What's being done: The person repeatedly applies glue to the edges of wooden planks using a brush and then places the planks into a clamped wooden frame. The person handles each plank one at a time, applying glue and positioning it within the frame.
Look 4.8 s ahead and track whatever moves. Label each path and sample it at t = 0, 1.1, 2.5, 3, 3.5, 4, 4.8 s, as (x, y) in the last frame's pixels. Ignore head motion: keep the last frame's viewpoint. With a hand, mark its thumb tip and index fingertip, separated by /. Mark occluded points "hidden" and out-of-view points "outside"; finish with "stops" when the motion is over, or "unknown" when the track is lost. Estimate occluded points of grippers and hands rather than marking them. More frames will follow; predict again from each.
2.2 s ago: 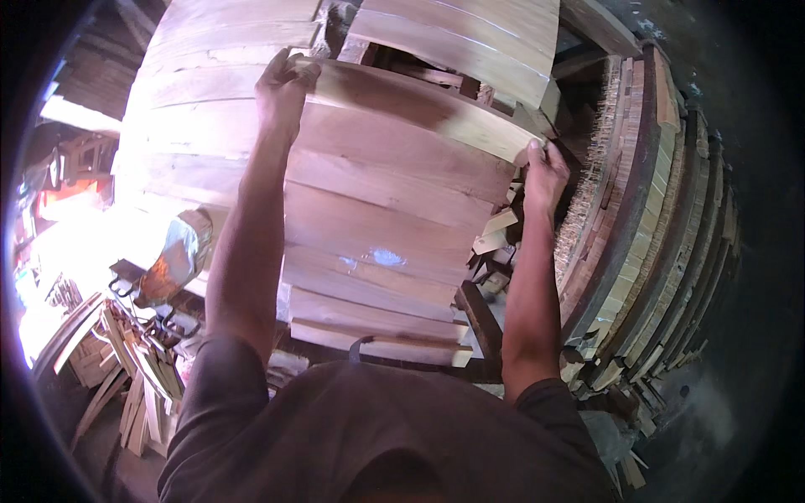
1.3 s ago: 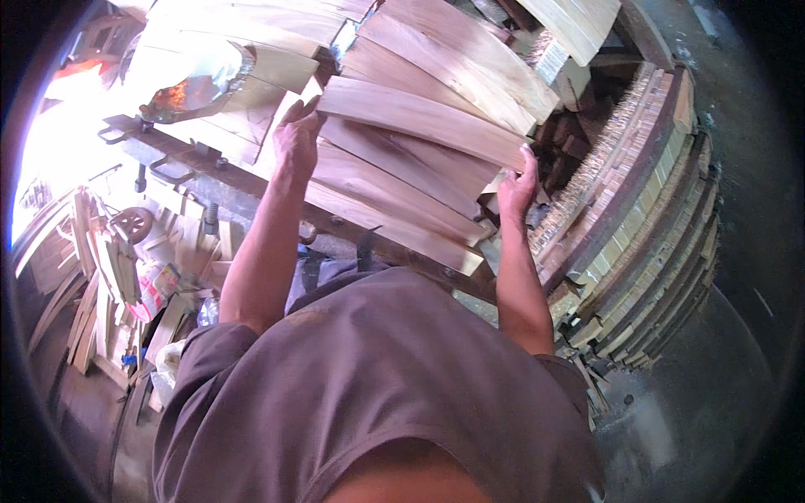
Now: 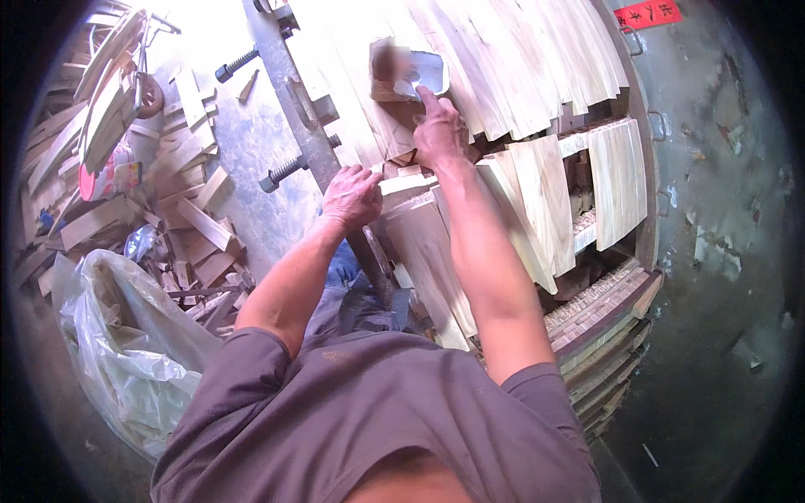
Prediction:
white glue brush: (413, 88) (448, 118) (540, 237) (554, 276) (558, 294) (548, 270) (510, 176)
left hand: (375, 191)/(377, 183) (375, 191)/(377, 183) (369, 183)/(369, 170) (366, 179)/(366, 167) (364, 176)/(364, 165) (366, 180)/(368, 168) (371, 184)/(373, 173)
right hand: (425, 116)/(422, 92) (486, 132)/(475, 130) (559, 247)/(559, 250) (566, 285)/(567, 286) (571, 306)/(573, 306) (561, 278)/(563, 279) (531, 175)/(525, 184)

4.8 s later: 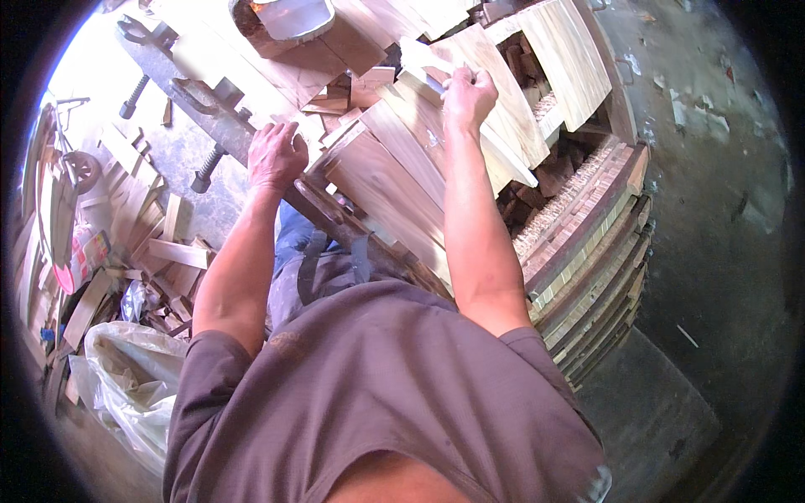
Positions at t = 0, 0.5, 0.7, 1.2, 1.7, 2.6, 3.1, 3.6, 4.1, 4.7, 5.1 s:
white glue brush: (438, 75) (482, 118) (440, 81) (496, 141) (534, 182) (425, 112) (528, 193) (497, 152) (432, 95) (553, 199) (422, 51)
right hand: (461, 66)/(458, 78) (504, 124)/(497, 129) (465, 84)/(459, 91) (522, 157)/(515, 162) (553, 194)/(543, 199) (451, 125)/(452, 126) (538, 220)/(535, 221) (514, 167)/(510, 169) (456, 108)/(456, 107) (563, 218)/(560, 220) (454, 71)/(453, 65)

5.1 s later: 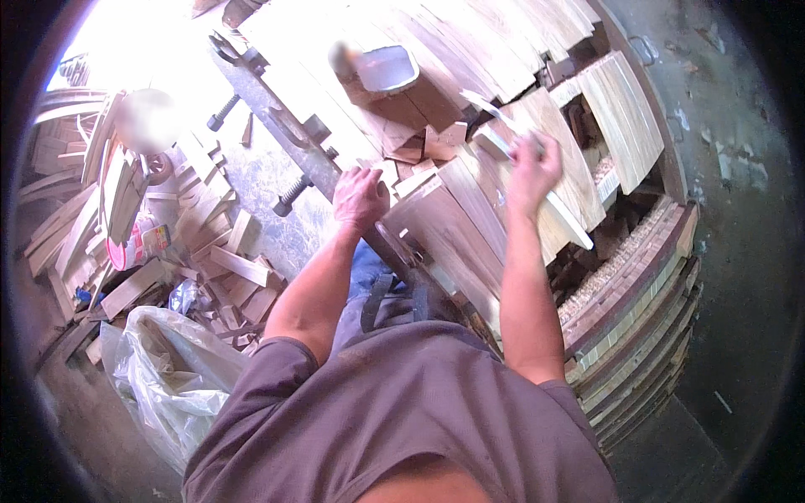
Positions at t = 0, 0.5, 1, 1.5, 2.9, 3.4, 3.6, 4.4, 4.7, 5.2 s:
pale wooden plank: (548, 201) (548, 201) (558, 190) (611, 151) (609, 146) (619, 143) (623, 143) (614, 138) (607, 144) (595, 146)
white glue brush: (497, 114) (398, 80) stops
left hand: (381, 187)/(379, 176) (418, 156)/(410, 138) (470, 141)/(468, 120) (559, 100)/(555, 85) (560, 101)/(555, 71) (562, 82)/(545, 60) (548, 67)/(549, 54) (522, 56)/(520, 45) (540, 75)/(533, 62) (552, 101)/(557, 73)
right hand: (525, 138)/(524, 132) (561, 200)/(572, 191) (566, 244)/(576, 238) (608, 210)/(607, 212) (609, 199)/(612, 199) (623, 207)/(628, 208) (637, 215)/(649, 216) (649, 215)/(674, 216) (625, 212)/(631, 207) (605, 205)/(605, 203)

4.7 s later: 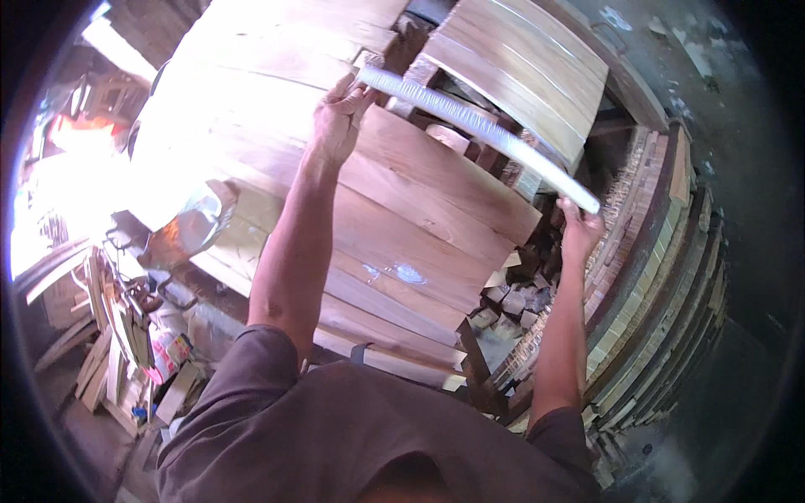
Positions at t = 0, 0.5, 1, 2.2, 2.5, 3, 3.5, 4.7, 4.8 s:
pale wooden plank: (453, 170) (453, 170) (453, 170) (450, 178) (407, 252) (410, 236) (348, 234) stops
white glue brush: hidden hidden hidden hidden hidden hidden (202, 236) (198, 210) (200, 209)
left hand: (355, 93)/(350, 76) (410, 100)/(399, 61) (413, 88)/(394, 54) (344, 122)/(314, 101) (289, 205)/(271, 192) (275, 265)/(266, 246) (259, 297)/(258, 284) (267, 295)/(265, 291) (267, 296)/(265, 291)
right hand: (568, 196)/(576, 185) (546, 187)/(547, 183) (547, 181)/(559, 175) (540, 236)/(547, 226) (500, 291)/(515, 274) (502, 297)/(511, 274) (268, 247)/(251, 222) (222, 174)/(225, 175) (226, 175)/(227, 178)

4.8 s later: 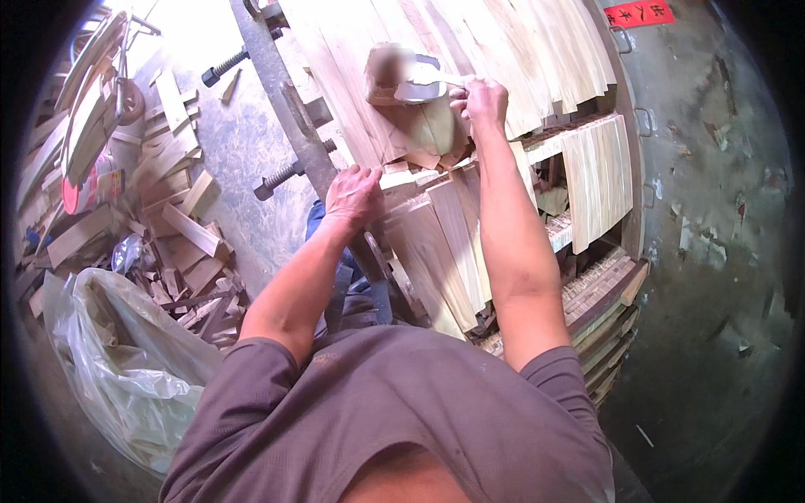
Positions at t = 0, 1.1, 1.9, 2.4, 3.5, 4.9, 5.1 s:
white glue brush: (438, 78) (535, 191) (540, 252) (543, 288) (538, 257) (533, 216) (531, 192)
left hand: (377, 185)/(376, 179) (373, 183)/(373, 173) (370, 177)/(369, 164) (367, 174)/(365, 160) (367, 177)/(368, 162) stops
right hand: (472, 83)/(461, 82) (557, 204)/(556, 202) (551, 260)/(554, 258) (553, 298)/(555, 297) (547, 260)/(550, 259) (539, 219)/(542, 214) (535, 198)/(540, 193)

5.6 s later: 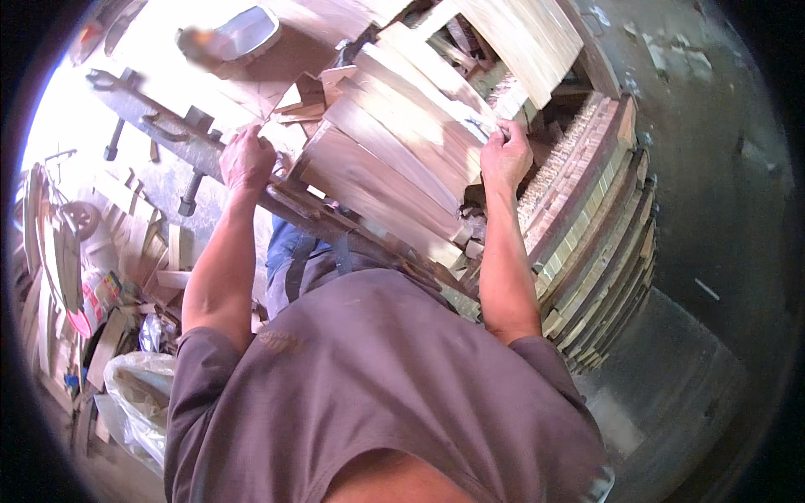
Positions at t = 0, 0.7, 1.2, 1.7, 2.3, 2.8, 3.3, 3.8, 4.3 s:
pale wooden plank: (421, 101) (421, 101) (421, 101) (421, 101) (421, 101) (421, 101) (421, 101) (431, 115) (479, 70)
white glue brush: (478, 122) (509, 158) (514, 167) (440, 76) (247, 21) hidden hidden hidden hidden
left hand: (261, 140)/(258, 129) (257, 139)/(251, 128) (257, 138)/(253, 128) (261, 142)/(257, 131) (264, 142)/(260, 129) (312, 114)/(312, 92) (433, 212)/(441, 204) (349, 70)/(347, 48) (426, 32)/(421, 14)
right hand: (495, 132)/(498, 124) (529, 172)/(532, 167) (534, 177)/(534, 178) (449, 78)/(448, 81) (264, 27)/(258, 19) (315, 181)/(320, 178) (372, 205)/(372, 194) (476, 169)/(486, 167) (518, 129)/(522, 138)

